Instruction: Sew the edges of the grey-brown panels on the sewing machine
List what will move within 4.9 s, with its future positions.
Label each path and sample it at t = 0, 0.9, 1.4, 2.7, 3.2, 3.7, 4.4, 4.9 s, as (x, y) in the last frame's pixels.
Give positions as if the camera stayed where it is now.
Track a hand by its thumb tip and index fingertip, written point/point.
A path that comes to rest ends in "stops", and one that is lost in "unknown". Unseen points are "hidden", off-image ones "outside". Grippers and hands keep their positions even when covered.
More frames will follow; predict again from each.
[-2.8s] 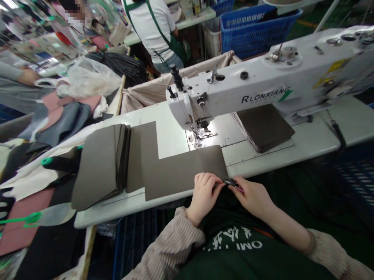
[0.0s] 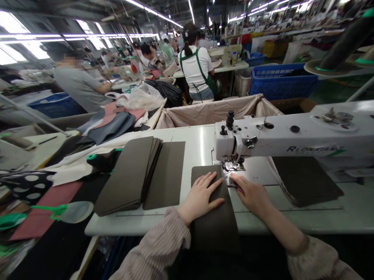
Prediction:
grey-brown panel: (214, 212) (217, 213) (217, 211) (213, 191) (212, 177) (210, 165) (208, 153) (207, 146)
left hand: (223, 200)/(224, 179) (227, 200)/(227, 177) (227, 199)/(226, 176) (224, 193)/(226, 179) (223, 193)/(226, 178) (223, 191)/(225, 177) (222, 188)/(223, 173) (222, 181)/(221, 166)

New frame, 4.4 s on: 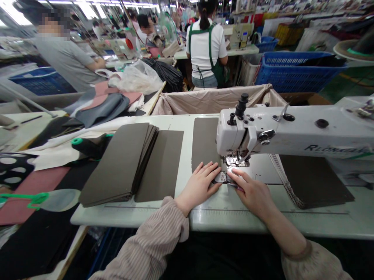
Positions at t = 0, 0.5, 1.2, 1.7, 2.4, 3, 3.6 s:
grey-brown panel: (208, 145) (207, 138) (207, 137) (204, 140) outside (229, 223) (237, 224)
small thread snips: (233, 184) (237, 187) (237, 186) (236, 183) (245, 237) (296, 239) (269, 235)
left hand: (221, 184)/(223, 169) (222, 177)/(222, 160) (223, 177)/(222, 160) (224, 178)/(219, 158) outside (257, 239)/(263, 218) (266, 227)/(266, 230)
right hand: (239, 186)/(229, 173) (240, 186)/(229, 173) (239, 186)/(228, 172) (239, 185)/(230, 172) (251, 239)/(237, 219) (291, 236)/(280, 227) (271, 239)/(273, 244)

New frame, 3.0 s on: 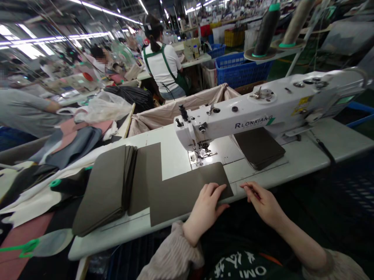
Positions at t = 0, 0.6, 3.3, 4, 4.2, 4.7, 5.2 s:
grey-brown panel: (188, 192) (189, 193) (102, 189) stops
grey-brown panel: (260, 145) (260, 145) (257, 146) (244, 169) (214, 202) (191, 189) (191, 181)
small thread snips: (251, 191) (239, 198) (275, 163) (251, 222) (230, 202) (202, 175) (203, 172)
left hand: (228, 203)/(228, 187) (232, 192)/(232, 195) (129, 210)/(127, 197) (208, 176)/(206, 165) (206, 192)/(202, 171) (189, 196)/(186, 177) (195, 182)/(194, 168)
right hand: (247, 191)/(242, 188) (240, 200)/(243, 204) (260, 165)/(257, 149) (248, 207)/(238, 204) (206, 255)/(208, 251) (210, 172)/(195, 164) (210, 173)/(197, 164)

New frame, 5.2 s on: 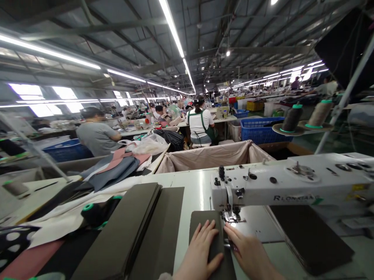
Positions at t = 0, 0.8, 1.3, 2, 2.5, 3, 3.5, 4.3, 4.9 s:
grey-brown panel: (210, 253) outside outside outside outside outside (220, 278) (215, 247) (212, 222)
left hand: (220, 259)/(221, 234) (225, 262)/(222, 234) (230, 264)/(226, 230) (231, 265)/(228, 231) (231, 266)/(227, 231) (230, 261)/(227, 231) (227, 255)/(227, 233) (224, 252)/(226, 232) (224, 251)/(225, 232)

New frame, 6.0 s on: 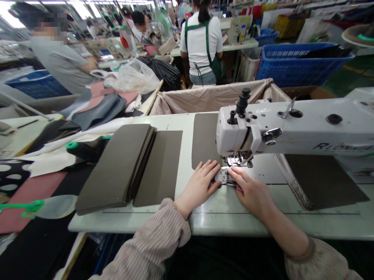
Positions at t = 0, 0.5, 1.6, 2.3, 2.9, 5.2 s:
grey-brown panel: (207, 142) (207, 139) (205, 139) (193, 215) (203, 211) (116, 164)
small thread snips: (234, 186) (234, 185) (237, 185) (249, 238) (289, 246) hidden
left hand: (221, 183)/(223, 166) (223, 178)/(223, 161) (223, 177)/(221, 160) (147, 272)/(175, 252) (267, 236)/(269, 237) (119, 200)/(124, 181)
right hand: (239, 186)/(229, 171) (238, 185)/(229, 171) (238, 185)/(230, 172) (256, 239)/(239, 218) (287, 252)/(285, 252) unknown

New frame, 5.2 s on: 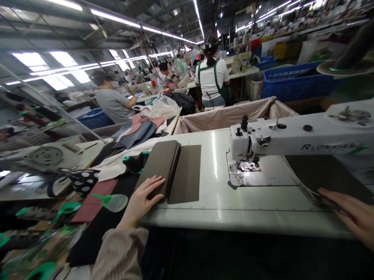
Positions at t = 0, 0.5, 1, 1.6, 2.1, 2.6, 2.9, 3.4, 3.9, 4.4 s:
grey-brown panel: hidden (251, 218) (233, 215) (232, 210) (233, 210) (232, 207) (232, 205) (230, 193) (228, 180) (225, 167)
left hand: (163, 192)/(165, 180) (250, 223)/(256, 206) (235, 193)/(234, 179) unknown

